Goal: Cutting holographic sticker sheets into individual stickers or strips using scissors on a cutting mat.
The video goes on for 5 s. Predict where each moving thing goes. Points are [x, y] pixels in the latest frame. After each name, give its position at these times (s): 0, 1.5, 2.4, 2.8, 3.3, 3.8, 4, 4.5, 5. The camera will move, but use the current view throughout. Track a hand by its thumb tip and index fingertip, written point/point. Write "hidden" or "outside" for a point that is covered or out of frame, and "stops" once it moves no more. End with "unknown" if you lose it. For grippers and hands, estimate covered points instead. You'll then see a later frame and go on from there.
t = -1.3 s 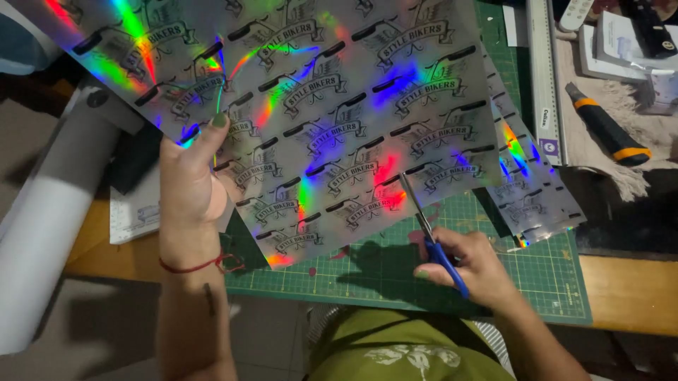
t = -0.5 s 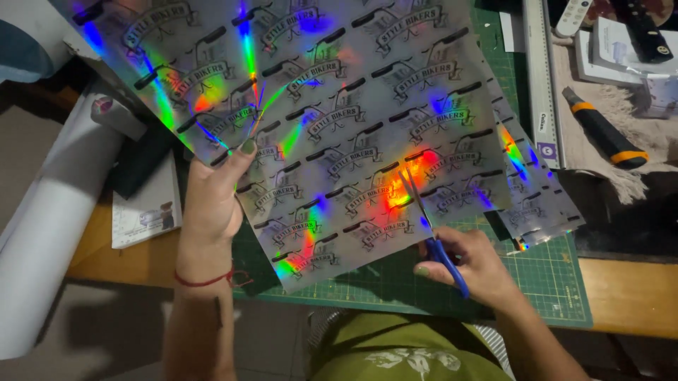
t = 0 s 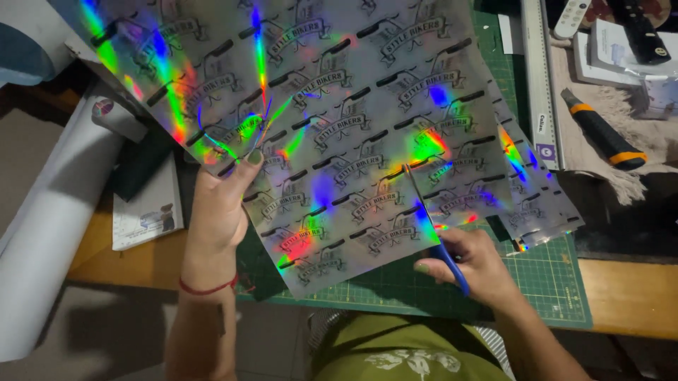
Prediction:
blue-handled scissors: [435, 235] [425, 231] [431, 221] [435, 219] [435, 219] [441, 212] [444, 210] [445, 203] [454, 198]
holographic sticker sheet: [320, 129] [341, 125] [335, 128] [333, 129] [336, 128] [347, 133] [350, 133] [358, 136] [374, 144]
left hand: [261, 156]/[248, 124] [274, 163]/[266, 136] [270, 169]/[262, 134] [273, 178]/[265, 146] [279, 172]/[273, 139] [293, 179]/[291, 144] [289, 185]/[287, 150] [296, 187]/[289, 164] [304, 198]/[289, 190]
right hand: [421, 266]/[424, 258] [415, 255]/[417, 253] [419, 247]/[413, 237] [418, 248]/[413, 241] [429, 243]/[424, 241] [426, 239]/[430, 237] [423, 247]/[428, 237] [425, 231]/[427, 221] [424, 225]/[428, 216]

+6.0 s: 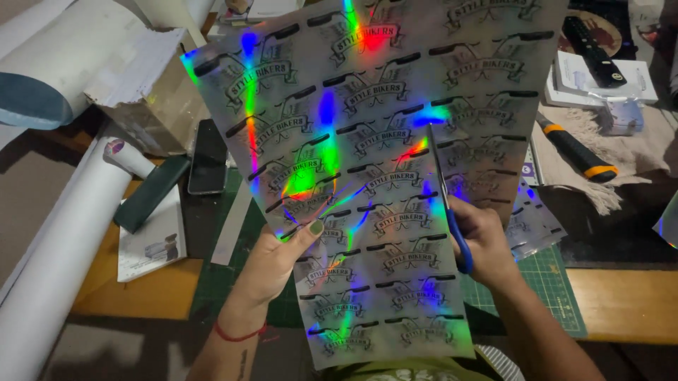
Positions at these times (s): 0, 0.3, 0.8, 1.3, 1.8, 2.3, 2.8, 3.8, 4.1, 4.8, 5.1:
blue-handled scissors: [448, 207] [451, 201] [453, 194] [454, 188] [451, 172] [433, 152] [436, 150] [449, 137] [449, 135] [472, 126] [475, 125]
holographic sticker sheet: [373, 171] [381, 177] [384, 176] [389, 179] [382, 166] [360, 161] [353, 157] [368, 158] [368, 159] [378, 173] [379, 171]
left hand: [317, 232]/[287, 245] [320, 238]/[286, 258] [325, 239]/[282, 267] [329, 244]/[288, 266] [308, 212]/[312, 189] [293, 209]/[291, 194] [296, 208]/[281, 204] [305, 210]/[264, 228] [303, 212]/[252, 236] [297, 220]/[311, 227] [298, 222]/[311, 215]
right hand: [429, 232]/[428, 222] [422, 224]/[427, 214] [427, 225]/[429, 213] [433, 220]/[422, 193] [417, 204]/[421, 184] [403, 189]/[407, 155] [404, 183]/[396, 158] [412, 170]/[413, 155] [410, 175]/[415, 159] [443, 164]/[433, 137] [443, 161]/[434, 140]

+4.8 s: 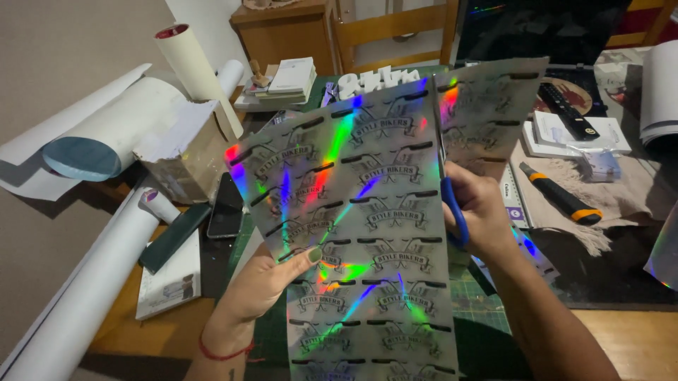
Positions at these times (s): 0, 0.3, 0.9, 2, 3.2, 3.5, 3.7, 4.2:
blue-handled scissors: [445, 175] [448, 174] [453, 157] [398, 228] [380, 276] [388, 326] [387, 327] [391, 323]
holographic sticker sheet: [376, 217] [378, 216] [356, 222] [259, 119] [308, 167] [322, 205] [324, 213] [325, 214]
holographic sticker strip: hidden hidden [509, 144] [464, 212] stops
left hand: [303, 259]/[317, 268] [305, 262]/[317, 256] [323, 224]/[323, 209] [180, 103]/[161, 78] [238, 156]/[231, 135] [269, 202]/[264, 182] [271, 203]/[266, 186] [274, 208]/[267, 191]
right hand: [423, 205]/[416, 184] [423, 203]/[417, 187] [427, 165]/[427, 174] [390, 251]/[386, 230] [376, 310]/[377, 295] [382, 358]/[383, 345] [378, 358]/[383, 346] [382, 355]/[391, 346]

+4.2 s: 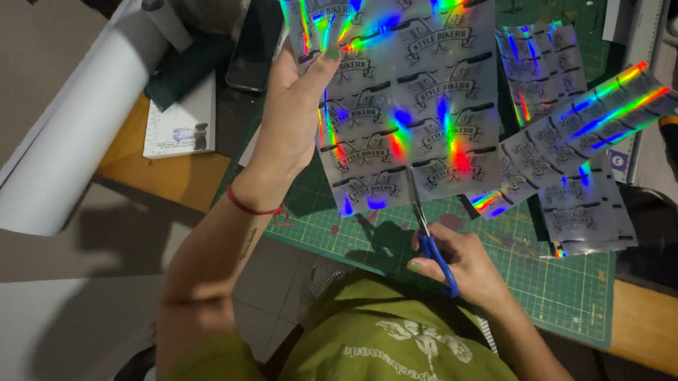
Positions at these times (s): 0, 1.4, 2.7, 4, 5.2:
blue-handled scissors: [427, 236] [437, 231] [440, 230] [453, 247] [442, 223]
holographic sticker sheet: [400, 87] [419, 91] [415, 89] [431, 89] [429, 95]
left hand: [333, 57]/[326, 27] [354, 79]/[350, 44] [363, 94]/[366, 63] [364, 109]/[379, 112] [389, 140]/[373, 156]
right hand: [409, 264]/[418, 256] [418, 257]/[422, 256] [418, 254]/[424, 251] [441, 276]/[445, 271] [431, 249]/[427, 242]

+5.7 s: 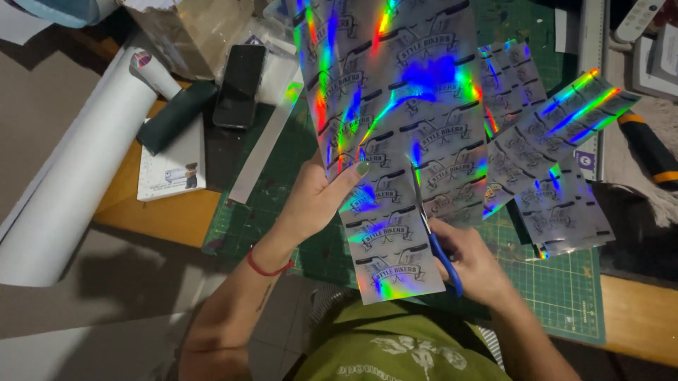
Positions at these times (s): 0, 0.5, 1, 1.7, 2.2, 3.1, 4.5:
blue-handled scissors: [430, 234] [429, 232] [432, 228] [439, 224] [440, 224] [443, 216] [439, 209]
holographic sticker sheet: [394, 127] [391, 125] [409, 131] [422, 139] [421, 138] [417, 150] [414, 162]
left hand: [363, 173]/[346, 191] [365, 175]/[351, 192] [368, 186]/[357, 201] [381, 202]/[375, 213] [382, 206]/[379, 216] [403, 213]/[400, 224] [387, 153]/[336, 181]
right hand: [408, 257]/[409, 249] [420, 256]/[423, 256] [417, 257]/[423, 253] [407, 248]/[411, 244] [421, 250]/[423, 247] [418, 241]/[424, 237] [419, 238]/[429, 238]

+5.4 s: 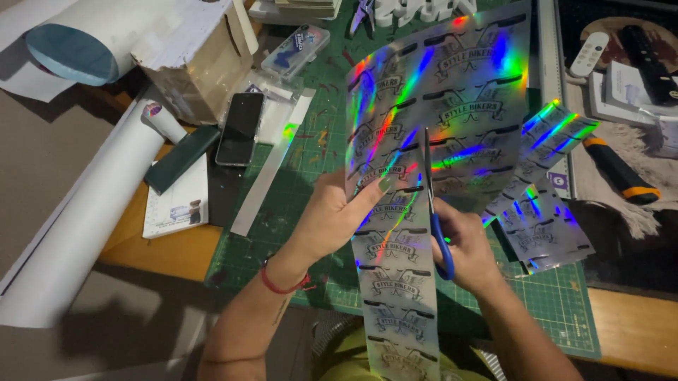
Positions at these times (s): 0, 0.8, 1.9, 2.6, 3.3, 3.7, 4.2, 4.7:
blue-handled scissors: [434, 212] [441, 196] [445, 179] [446, 162] [443, 143] [475, 233] [539, 205] [554, 116]
holographic sticker sheet: [408, 185] [406, 197] [400, 208] [394, 216] [388, 225] [348, 214] [405, 198] [405, 208]
holographic sticker strip: [547, 148] [547, 148] [547, 148] [547, 148] [547, 148] [547, 148] [547, 148] [507, 123]
left hand: [371, 192]/[340, 210] [370, 190]/[349, 200] [370, 197]/[361, 195] [368, 201]/[364, 193] [366, 209]/[366, 196] [353, 189]/[349, 172] [396, 164]/[377, 175] [395, 177]/[367, 186]
right hand: [404, 234]/[408, 227] [422, 221]/[425, 216] [418, 201]/[420, 199] [425, 187]/[427, 182] [422, 166]/[425, 162] [453, 236]/[460, 231] [517, 208]/[539, 207] [536, 119]/[542, 100]

